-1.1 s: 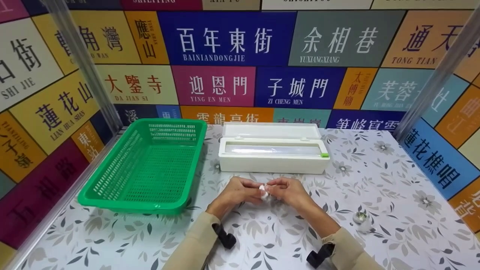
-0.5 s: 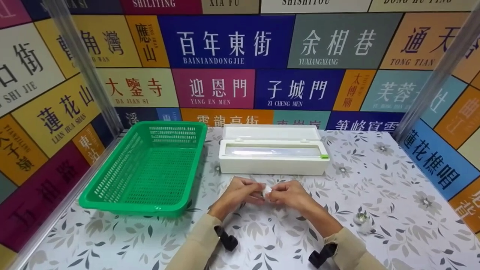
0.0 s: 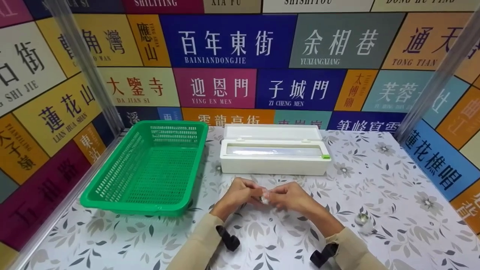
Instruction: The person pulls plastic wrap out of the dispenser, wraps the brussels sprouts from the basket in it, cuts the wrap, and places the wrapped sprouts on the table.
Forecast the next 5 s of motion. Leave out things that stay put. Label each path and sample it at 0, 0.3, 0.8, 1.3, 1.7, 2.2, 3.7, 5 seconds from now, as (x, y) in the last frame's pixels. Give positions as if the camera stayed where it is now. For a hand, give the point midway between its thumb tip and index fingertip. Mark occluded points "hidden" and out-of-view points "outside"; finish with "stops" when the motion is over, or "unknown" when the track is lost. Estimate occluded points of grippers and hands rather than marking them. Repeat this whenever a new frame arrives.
plastic-wrapped brussels sprout: (265, 197) (268, 195) (268, 197) (268, 197) (267, 201) (270, 193) (330, 179) (350, 196)
left hand: (270, 189) (273, 187) (272, 190) (271, 190) (270, 192) (269, 188) (332, 176) (351, 194)
right hand: (270, 193) (273, 189) (274, 191) (271, 196) (271, 201) (273, 190) (337, 175) (358, 192)

